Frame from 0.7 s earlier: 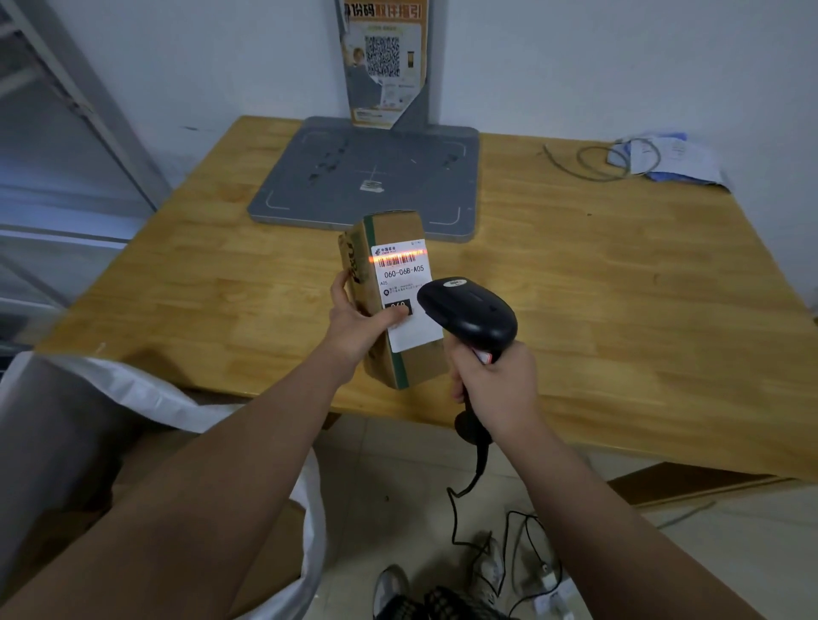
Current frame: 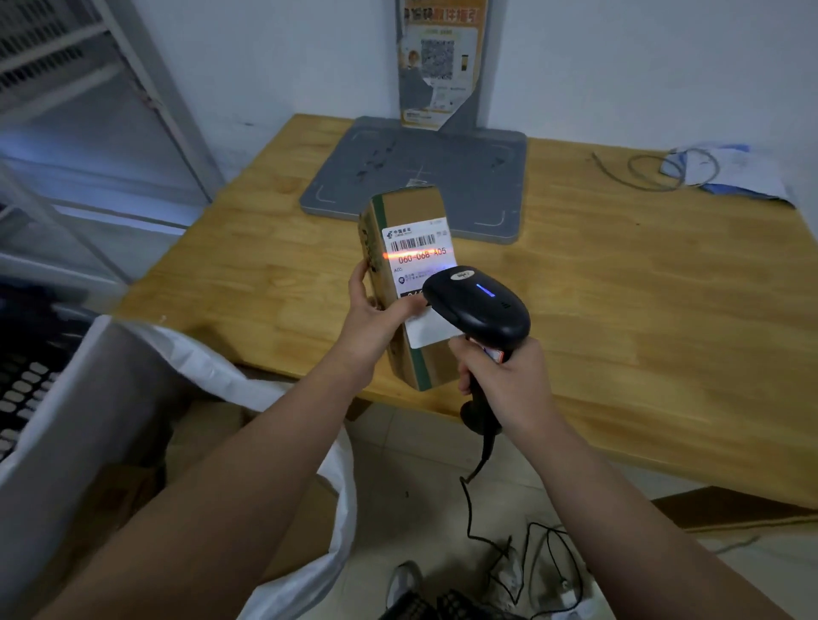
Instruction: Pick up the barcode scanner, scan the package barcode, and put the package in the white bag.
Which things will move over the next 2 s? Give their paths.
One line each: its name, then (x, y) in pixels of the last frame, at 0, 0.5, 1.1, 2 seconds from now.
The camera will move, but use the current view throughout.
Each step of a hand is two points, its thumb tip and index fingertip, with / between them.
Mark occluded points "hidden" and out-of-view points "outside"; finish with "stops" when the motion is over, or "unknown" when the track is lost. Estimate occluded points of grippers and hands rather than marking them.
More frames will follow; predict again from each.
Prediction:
P&G cardboard package with shipping label: (412, 288) (212, 477) (193, 510) hidden
black corded barcode scanner: (482, 326) (322, 401) (309, 441) (515, 318)
left hand: (422, 299)/(368, 261) (246, 492)/(182, 426) (246, 491)/(213, 457) (432, 314)/(415, 286)
right hand: (454, 340)/(460, 361) (305, 426)/(316, 434) (303, 463)/(312, 462) (494, 328)/(503, 320)

